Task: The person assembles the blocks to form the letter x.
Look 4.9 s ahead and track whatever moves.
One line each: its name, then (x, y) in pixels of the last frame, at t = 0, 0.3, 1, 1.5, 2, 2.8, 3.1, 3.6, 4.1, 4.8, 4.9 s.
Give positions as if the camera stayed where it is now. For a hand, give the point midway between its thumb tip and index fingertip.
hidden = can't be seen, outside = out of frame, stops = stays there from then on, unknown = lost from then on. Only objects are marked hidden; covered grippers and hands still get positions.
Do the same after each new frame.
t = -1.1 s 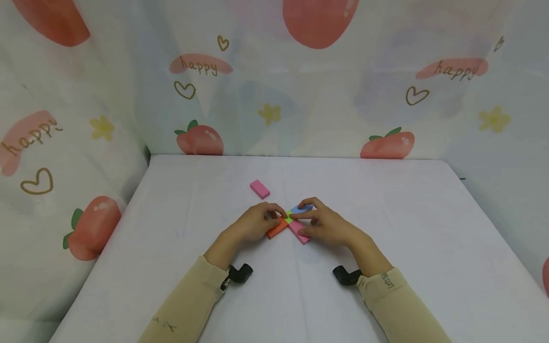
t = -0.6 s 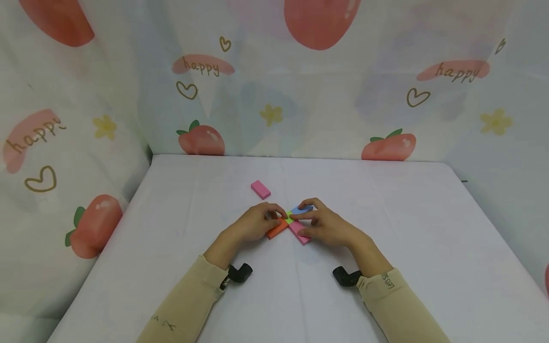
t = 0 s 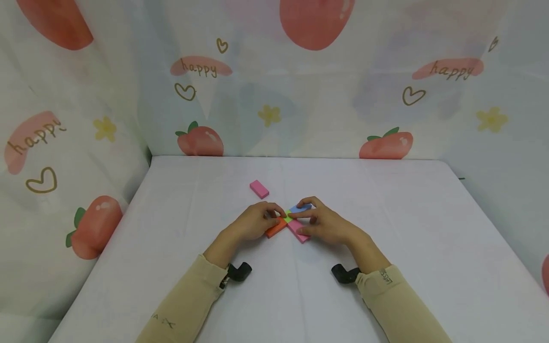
pink rectangular block: (259, 189) (259, 189) (259, 189) (259, 189) (260, 190) (259, 190) (260, 189) (261, 190) (263, 192) (272, 199) (273, 200)
left hand: (292, 217) (292, 218) (286, 211) (274, 197) (269, 190) (270, 190) (272, 191) (273, 193) (275, 195) (285, 203) (286, 204)

